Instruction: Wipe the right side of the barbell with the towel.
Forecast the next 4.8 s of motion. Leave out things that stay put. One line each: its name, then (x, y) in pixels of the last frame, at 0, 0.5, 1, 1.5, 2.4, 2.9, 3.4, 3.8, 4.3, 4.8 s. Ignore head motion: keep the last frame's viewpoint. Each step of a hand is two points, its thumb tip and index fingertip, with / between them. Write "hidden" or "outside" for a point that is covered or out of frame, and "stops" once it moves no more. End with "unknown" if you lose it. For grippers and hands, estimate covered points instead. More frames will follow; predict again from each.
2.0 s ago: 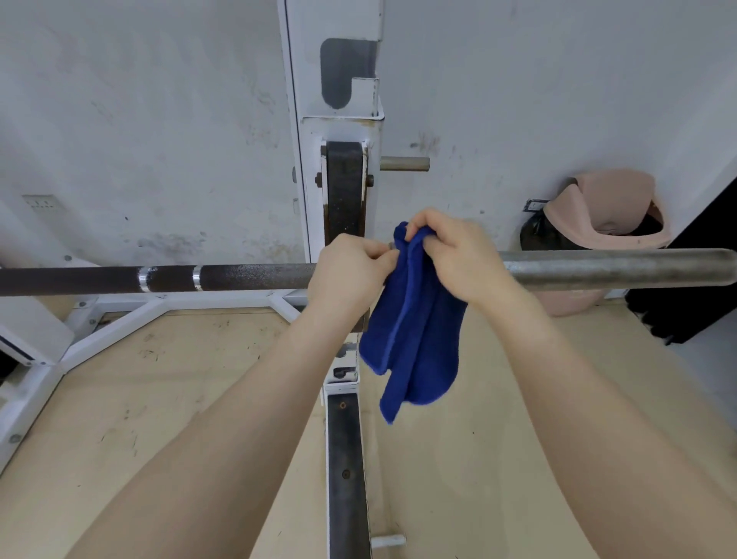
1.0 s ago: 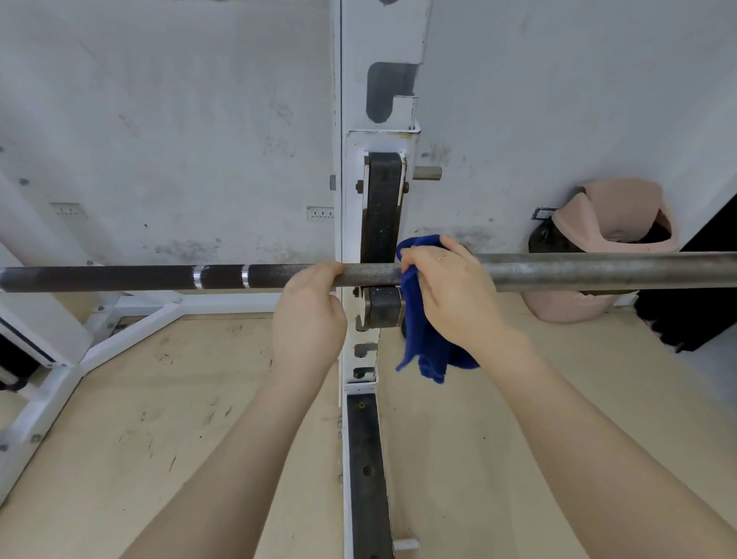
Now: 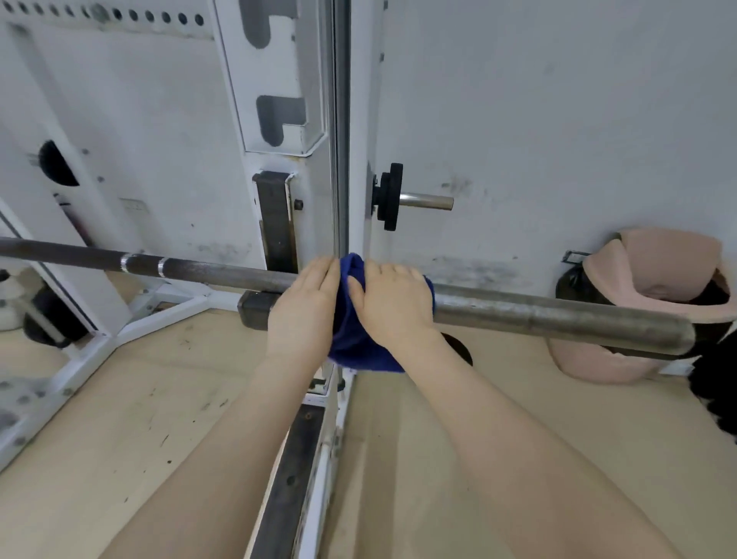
blue towel: (363, 328) (439, 335) (492, 338) (547, 347) (650, 346) (633, 364) (648, 384) (678, 377) (619, 319) (632, 357)
left hand: (330, 312)/(335, 262) (325, 311)/(333, 266) (318, 301)/(333, 252) (476, 297)/(478, 252) (562, 328)/(550, 287) (558, 351)/(551, 317) (568, 324)/(553, 292) (579, 319)/(560, 291) (552, 321)/(544, 295) (538, 320)/(540, 284)
right hand: (352, 275)/(373, 274) (345, 284)/(367, 268) (447, 271)/(451, 285) (537, 288)/(552, 311) (625, 300)/(617, 304) (647, 296)/(634, 305) (664, 334)/(671, 330) (703, 369)/(711, 347) (586, 312)/(577, 306) (564, 300)/(568, 311)

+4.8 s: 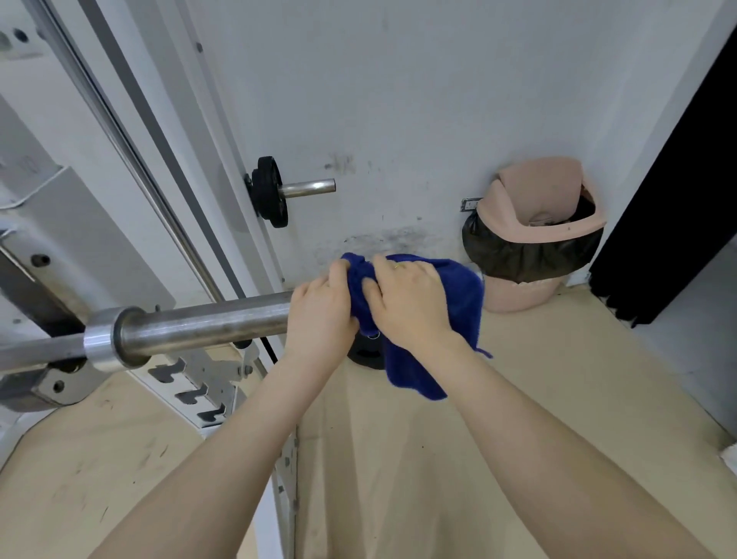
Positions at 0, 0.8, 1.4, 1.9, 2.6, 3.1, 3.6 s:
blue towel: (438, 317) (337, 317) (249, 331) (202, 335) (226, 342) (222, 335) (328, 330)
left hand: (353, 305)/(345, 270) (234, 347)/(212, 289) (115, 397)/(92, 322) (116, 370)/(97, 315) (128, 382)/(113, 325) (139, 368)/(122, 305) (201, 363)/(167, 311)
right hand: (368, 280)/(378, 288) (328, 263)/(357, 286) (215, 283)/(242, 303) (189, 291)/(216, 296) (144, 300)/(183, 312) (200, 310)/(231, 288) (329, 269)/(346, 275)

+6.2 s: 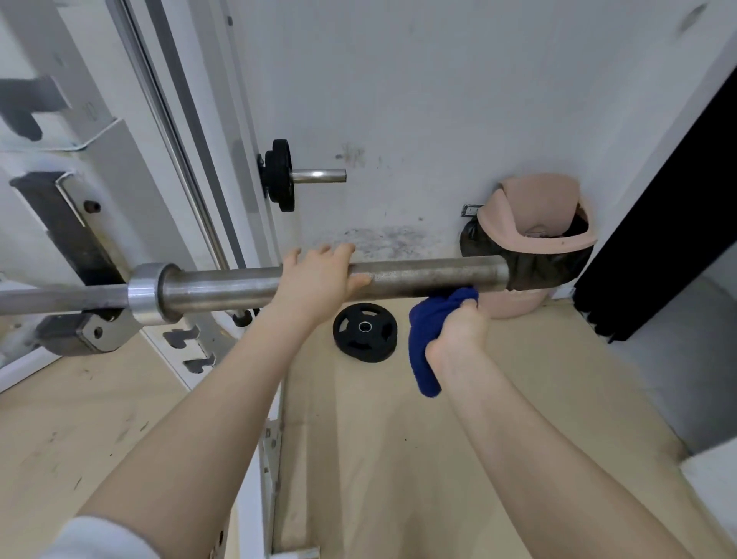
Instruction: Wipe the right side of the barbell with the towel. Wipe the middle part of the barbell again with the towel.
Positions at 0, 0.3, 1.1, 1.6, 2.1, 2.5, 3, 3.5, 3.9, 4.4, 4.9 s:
blue towel: (433, 334) (424, 291) (364, 323) (264, 325) (220, 338) (211, 339) (396, 322) (468, 319) (398, 419) outside hidden
left hand: (368, 268)/(353, 241) (315, 300)/(301, 255) (258, 320)/(274, 279) (166, 321)/(136, 257) (151, 335)/(138, 277) (148, 337)/(137, 280) (281, 323)/(280, 273) (322, 335)/(310, 278) (310, 429)/(287, 361) outside unknown
right hand: (485, 310)/(480, 307) (439, 241)/(433, 232) (341, 253)/(352, 262) (242, 254)/(257, 270) (216, 258)/(230, 262) (200, 286)/(206, 273) (406, 252)/(410, 259) (518, 270)/(501, 275) (410, 354)/(374, 371) outside unknown

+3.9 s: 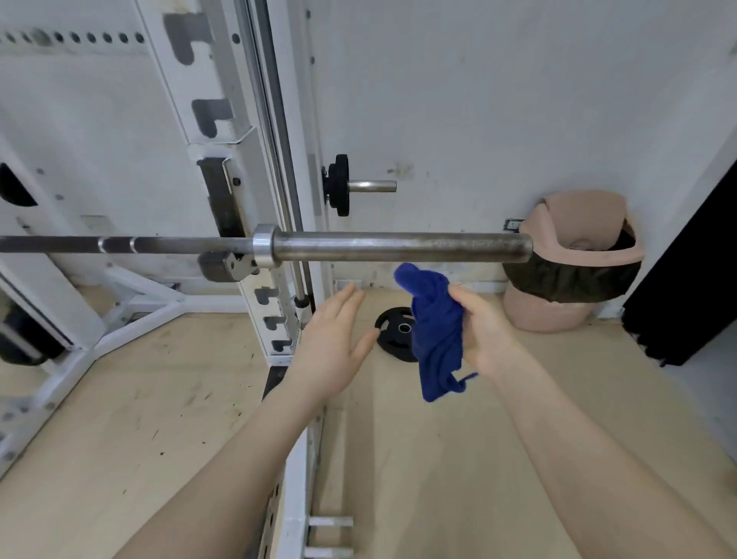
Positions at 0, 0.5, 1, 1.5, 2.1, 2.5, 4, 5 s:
blue towel: (436, 332) outside outside outside outside outside outside outside
left hand: (375, 323)/(362, 280) (243, 473)/(257, 444) unknown
right hand: (447, 287)/(421, 295) (277, 466)/(250, 472) outside outside outside outside outside outside

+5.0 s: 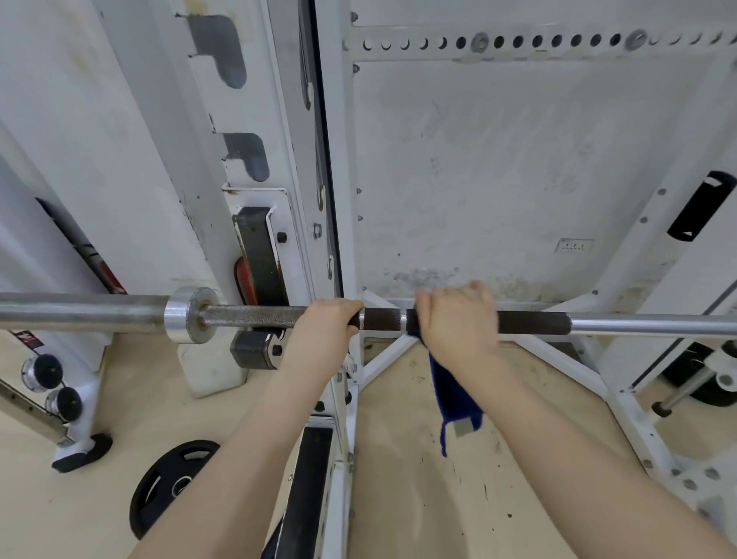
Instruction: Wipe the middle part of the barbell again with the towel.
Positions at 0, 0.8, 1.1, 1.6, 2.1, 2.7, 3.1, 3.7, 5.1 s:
blue towel: (451, 380) (455, 359) (533, 374) (537, 368) (543, 371) (496, 376) (411, 356) (394, 362) (570, 354)
left hand: (354, 316)/(360, 305) (384, 327)/(380, 290) (442, 348)/(440, 316) (431, 340)/(443, 315) (438, 327)/(445, 306) (383, 330)/(368, 280) (340, 331)/(344, 315) (343, 314)/(337, 294) (449, 341)/(450, 318)
right hand: (431, 294)/(438, 322) (477, 299)/(486, 311) (526, 309)/(534, 316) (541, 286)/(545, 295) (579, 290)/(569, 286) (482, 291)/(479, 290) (432, 290)/(446, 299) (428, 291)/(443, 311) (514, 323)/(518, 318)

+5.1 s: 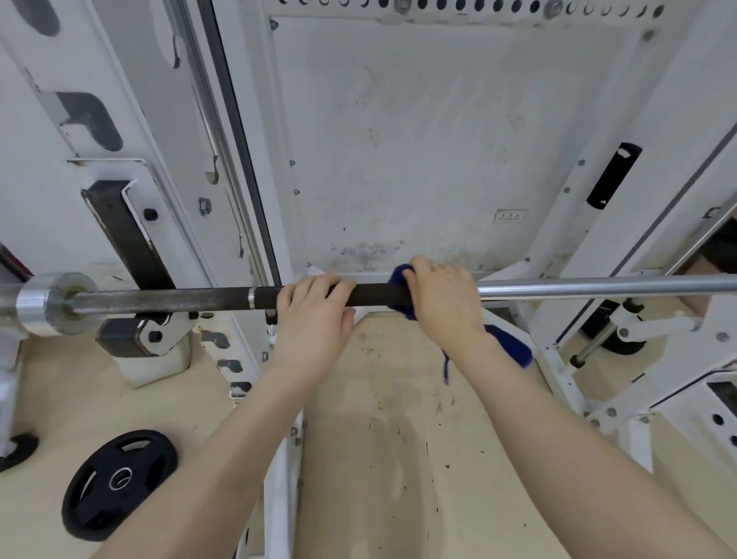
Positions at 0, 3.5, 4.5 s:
blue towel: (461, 320) (459, 321) (466, 303)
left hand: (345, 315)/(347, 292) (378, 307)/(384, 288) (381, 298)/(383, 279)
right hand: (413, 293)/(416, 288) (493, 283)/(485, 289) (393, 257)/(404, 266)

